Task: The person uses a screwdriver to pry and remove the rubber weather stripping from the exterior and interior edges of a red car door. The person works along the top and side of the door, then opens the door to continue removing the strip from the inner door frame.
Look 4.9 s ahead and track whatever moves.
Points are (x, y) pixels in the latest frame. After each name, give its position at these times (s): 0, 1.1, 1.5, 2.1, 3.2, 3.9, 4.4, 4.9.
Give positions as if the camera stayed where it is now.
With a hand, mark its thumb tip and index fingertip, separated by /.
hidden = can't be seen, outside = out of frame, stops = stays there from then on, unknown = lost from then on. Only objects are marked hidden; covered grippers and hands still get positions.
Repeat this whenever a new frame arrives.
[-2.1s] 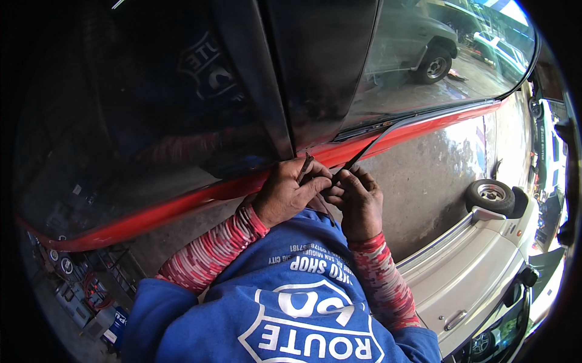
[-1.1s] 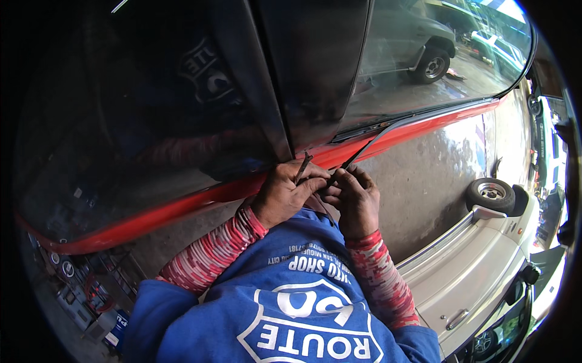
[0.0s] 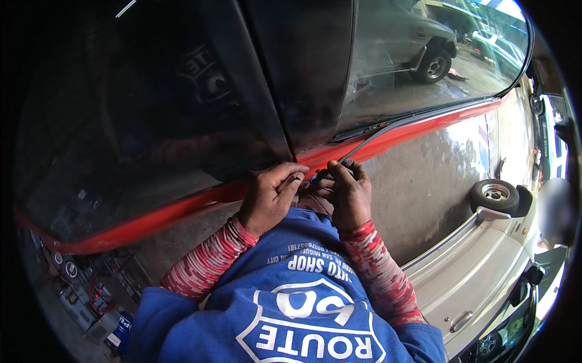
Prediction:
amber-handled pry screwdriver: (287, 183) (235, 216) (253, 242) hidden hidden hidden hidden (341, 259)
black rubber weather strip: (409, 117) (413, 109) (413, 109) hidden hidden hidden hidden (429, 178)
red car door: (423, 125) (414, 125) (421, 136) (432, 208) (424, 218) (412, 221) (407, 224) (440, 210)
left hand: (301, 174)/(306, 172) (248, 215)/(252, 216) (266, 242)/(271, 232) (340, 290)/(361, 279) (360, 292)/(380, 279) (356, 282)/(372, 272) (366, 288)/(365, 282) (363, 258)/(364, 258)
right hand: (334, 159)/(339, 159) (383, 145)/(364, 147) (394, 158)/(379, 159) (420, 225)/(412, 223) (413, 225)/(405, 224) (393, 264)/(384, 264) (392, 261)/(384, 262) (376, 250)/(372, 249)

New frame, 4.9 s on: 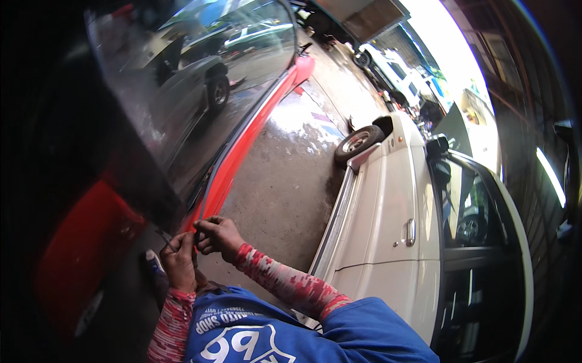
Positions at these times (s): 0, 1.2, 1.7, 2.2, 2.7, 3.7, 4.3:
amber-handled pry screwdriver: (170, 245) hidden (110, 218) (119, 215) (273, 136) (289, 78) (292, 70)
black rubber weather strip: (227, 148) (232, 128) (214, 132) (243, 83) stops
red car door: (239, 154) (240, 140) (223, 146) (239, 104) stops
left hand: (188, 232)/(194, 235) (131, 230)/(138, 232) (119, 198)/(120, 213) (139, 207)/(133, 223) (274, 141)/(268, 143) (287, 81)/(286, 78) (297, 73)/(289, 72)
right hand: (198, 220)/(200, 225) (171, 211)/(174, 220) (156, 202)/(158, 211) (217, 201)/(220, 202) (286, 139)/(280, 133) (298, 74)/(292, 77) (272, 80)/(268, 75)

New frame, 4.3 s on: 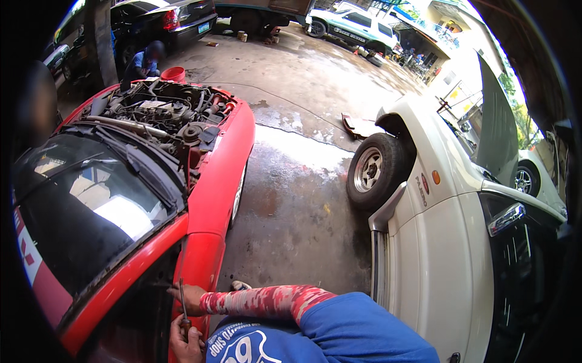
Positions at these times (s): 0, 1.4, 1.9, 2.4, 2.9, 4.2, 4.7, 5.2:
amber-handled pry screwdriver: (185, 317) (199, 324) (202, 307) (206, 293) (202, 287) (194, 274) stops
left hand: (194, 330)/(184, 317) (208, 332)/(199, 322) (204, 308)/(198, 304) (208, 293)/(214, 288) (203, 286)/(213, 279) (200, 273)/(204, 261) (194, 273)/(195, 257) (196, 272)/(191, 264)
right hand: (180, 310)/(171, 288) (188, 293)/(178, 273) (191, 293)/(177, 287) (192, 287)/(177, 283) (187, 286)/(180, 286) (188, 275)/(192, 273) (185, 276)/(193, 275) (188, 272)/(197, 271)

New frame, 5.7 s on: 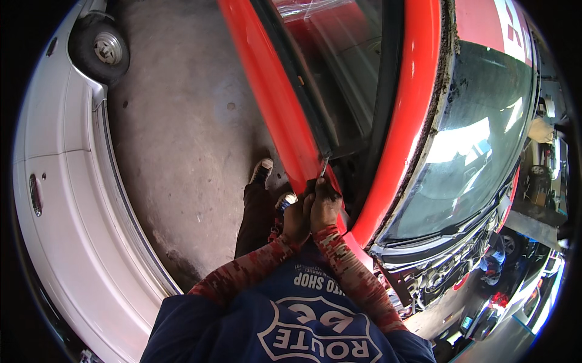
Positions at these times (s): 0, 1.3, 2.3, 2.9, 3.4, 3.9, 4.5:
amber-handled pry screwdriver: (321, 178) (323, 178) (315, 188) (312, 191) (310, 191) (279, 182) (292, 174)
black rubber weather strip: (281, 50) (281, 50) (281, 50) (281, 50) (285, 49) (287, 50) (297, 59)
left hand: (310, 195)/(315, 197) (313, 194)/(318, 193) (318, 205)/(316, 200) (316, 199)/(309, 203) (310, 199)/(305, 198) (277, 188)/(276, 180) (284, 171)/(297, 183)
right hand: (321, 180)/(309, 188) (324, 177)/(312, 192) (335, 161)/(317, 170) (336, 167)/(331, 167) (339, 157)/(334, 161) (347, 155)/(340, 161) (356, 163)/(351, 168)

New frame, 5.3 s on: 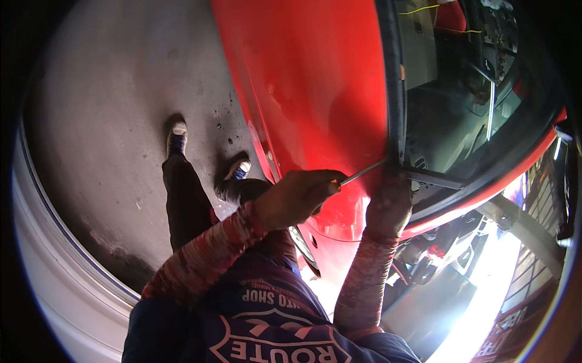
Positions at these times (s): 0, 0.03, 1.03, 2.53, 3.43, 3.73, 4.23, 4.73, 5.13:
amber-handled pry screwdriver: (340, 184) (341, 186) (318, 164) (336, 162) (330, 151) (325, 138) (354, 167) (358, 190) (362, 185)
black rubber weather strip: (391, 38) (391, 39) (401, 24) (406, 45) (402, 35) (400, 29) (416, 82) (409, 54) (424, 108)
left hand: (335, 184)/(339, 183) (335, 185)/(338, 181) (309, 170)/(314, 166) (326, 164)/(327, 157) (311, 156)/(334, 137) (297, 135)/(333, 130) (330, 156)/(366, 160) (324, 176)/(348, 177) (331, 187)/(354, 184)
right hand: (401, 177)/(397, 169) (401, 176)/(397, 169) (392, 170)/(384, 170) (403, 167)/(417, 161) (401, 171)/(412, 170) (401, 170)/(413, 170) (399, 170)/(412, 169) (393, 178)/(403, 176) (395, 171)/(407, 172)

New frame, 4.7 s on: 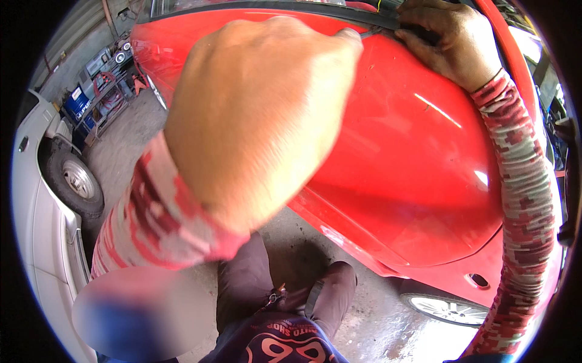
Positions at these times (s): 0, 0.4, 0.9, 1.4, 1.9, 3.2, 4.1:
amber-handled pry screwdriver: (364, 35) (368, 38) (372, 42) (370, 46) (364, 69) (368, 69) (352, 67)
black rubber weather strip: (305, 7) (389, 23) (302, 7) (292, 5) (295, 4) (285, 4) (285, 3)
left hand: (312, 67)/(341, 45) (332, 62)/(354, 40) (340, 88)/(350, 56) (350, 87)/(353, 53) (377, 87)/(368, 57) (376, 88)/(372, 51) (354, 82)/(354, 57)
right hand: (412, 37)/(407, 21) (409, 38)/(411, 22) (409, 37)/(409, 20) (409, 34)/(405, 15) (404, 30)/(403, 14) (399, 26)/(395, 9) (405, 28)/(404, 13)

